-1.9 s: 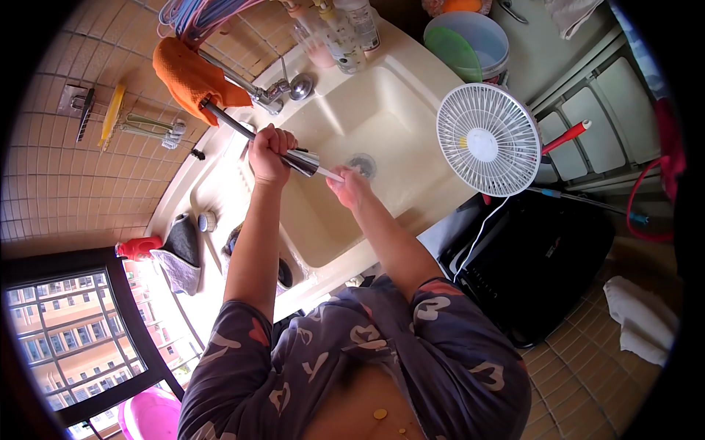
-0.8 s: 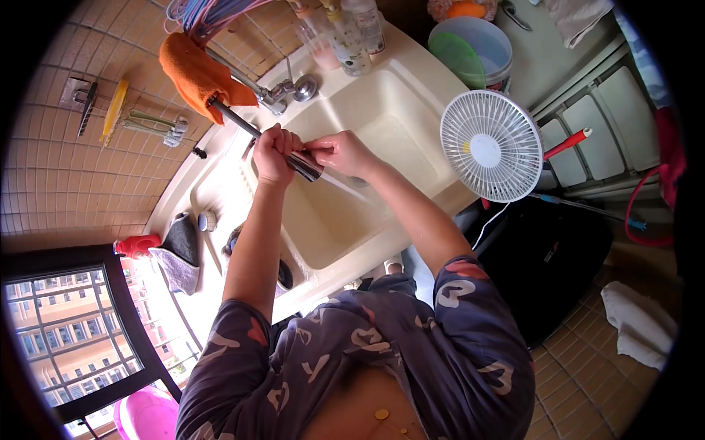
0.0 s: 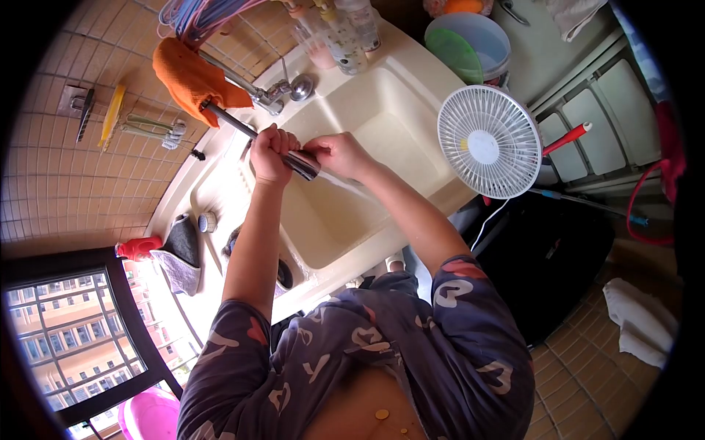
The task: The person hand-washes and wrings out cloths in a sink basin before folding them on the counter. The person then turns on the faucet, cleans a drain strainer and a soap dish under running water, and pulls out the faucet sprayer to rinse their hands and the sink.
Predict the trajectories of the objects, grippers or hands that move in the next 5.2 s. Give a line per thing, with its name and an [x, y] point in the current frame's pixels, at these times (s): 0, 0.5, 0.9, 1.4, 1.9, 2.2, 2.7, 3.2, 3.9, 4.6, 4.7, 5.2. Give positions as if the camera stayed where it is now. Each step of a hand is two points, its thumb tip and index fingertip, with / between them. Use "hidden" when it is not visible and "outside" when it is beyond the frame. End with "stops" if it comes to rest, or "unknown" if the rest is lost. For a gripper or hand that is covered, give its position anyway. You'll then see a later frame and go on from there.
chrome pull-out faucet sprayer: [301, 165] [298, 165] [298, 170] [296, 163] [261, 156] [299, 172] [318, 193] [297, 197] [231, 139] [230, 129] [226, 134] [204, 226]
round metal drain strainer: [207, 222] [207, 222] [207, 222] [207, 222] [207, 222] [207, 222] [207, 222] [207, 222] [207, 222] [190, 235] [190, 235] [172, 239]
left hand: [272, 127]/[270, 150] [273, 133]/[268, 152] [276, 135]/[272, 155] [278, 130]/[277, 152] [247, 133]/[262, 147] [269, 145]/[286, 162] [286, 164]/[300, 180] [281, 167]/[293, 176] [243, 142]/[235, 134] [206, 228]/[196, 220] [212, 227]/[199, 218] [214, 225]/[203, 222]
right hand: [313, 152]/[309, 150] [331, 156]/[326, 160] [301, 151]/[298, 159] [306, 146]/[290, 155] [341, 171]/[339, 189] [350, 160]/[328, 170] [352, 171]/[345, 179] [333, 195]/[329, 196] [287, 157]/[299, 165] [211, 126]/[222, 104] [208, 132]/[217, 112] [211, 234]/[202, 225]

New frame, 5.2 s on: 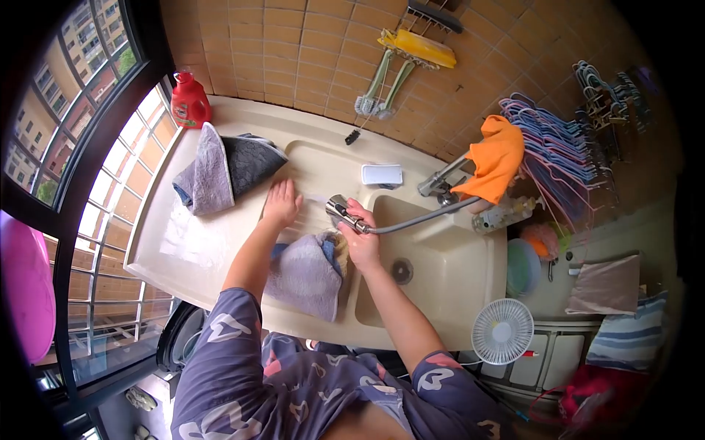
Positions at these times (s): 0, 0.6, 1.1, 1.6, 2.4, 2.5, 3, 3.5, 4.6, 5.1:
chrome pull-out faucet sprayer: [345, 213] [338, 188] [318, 181] [325, 189] [378, 221] [396, 231] [420, 228] [444, 223] [458, 241] [488, 250]
round metal drain strainer: [308, 181] [340, 173] [340, 173] [340, 173] [340, 173] [340, 173] [391, 218] [463, 272] [413, 270] [400, 292]
folded lavender and dark gray towel: [226, 168] [217, 165] [207, 191] [215, 199] stops
left hand: [301, 197]/[289, 179] [286, 143]/[286, 133] [250, 158]/[243, 147] [259, 129]/[240, 119] [363, 181]/[359, 168] [359, 187]/[362, 181] [362, 228]/[373, 211] [416, 238]/[424, 245] [390, 269]/[387, 259] [383, 289]/[381, 288]
right hand: [340, 225]/[347, 212] [332, 202]/[345, 188] [313, 192]/[326, 176] [320, 203]/[334, 186] [371, 230]/[388, 221] [388, 242]/[405, 233] [415, 227]/[426, 222] [441, 225]/[447, 216] [454, 243]/[462, 242] [484, 252]/[492, 238]

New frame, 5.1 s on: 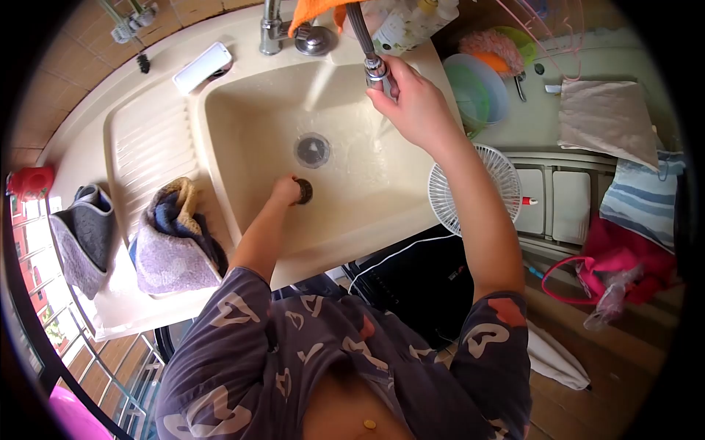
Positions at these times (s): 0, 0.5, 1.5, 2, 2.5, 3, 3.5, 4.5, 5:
chrome pull-out faucet sprayer: [381, 86] [375, 90] [333, 104] [326, 103] [319, 68] [307, 49] [291, 37] [276, 28] [268, 26]
round metal drain strainer: [301, 191] [314, 149] [310, 142] [297, 155] [284, 168] [271, 182] stops
left hand: [296, 186]/[295, 185] [307, 162]/[307, 139] [326, 155]/[319, 140] [323, 57]/[325, 42] [317, 144]/[324, 134] [279, 135]/[268, 115] [286, 18]/[270, 23] [258, 46]/[279, 0] [196, 48]/[176, 30]
right hand: [374, 91]/[382, 63] [370, 100]/[375, 78] [331, 116]/[333, 95] [318, 117]/[329, 93] [312, 81]/[326, 58] [299, 58]/[307, 32] [284, 53]/[295, 24] [270, 41]/[285, 14] [260, 40]/[276, 13]

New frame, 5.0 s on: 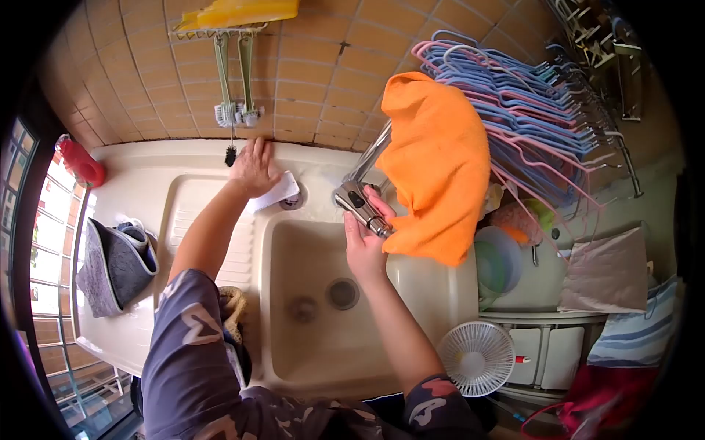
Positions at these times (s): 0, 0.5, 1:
chrome pull-out faucet sprayer: [360, 207] [355, 205] [373, 269]
left hand: [282, 173]/[269, 142] [313, 170]/[308, 148] [326, 240]/[329, 225]
right hand: [349, 217]/[370, 198] [344, 215]/[367, 198] [363, 280]/[379, 262]

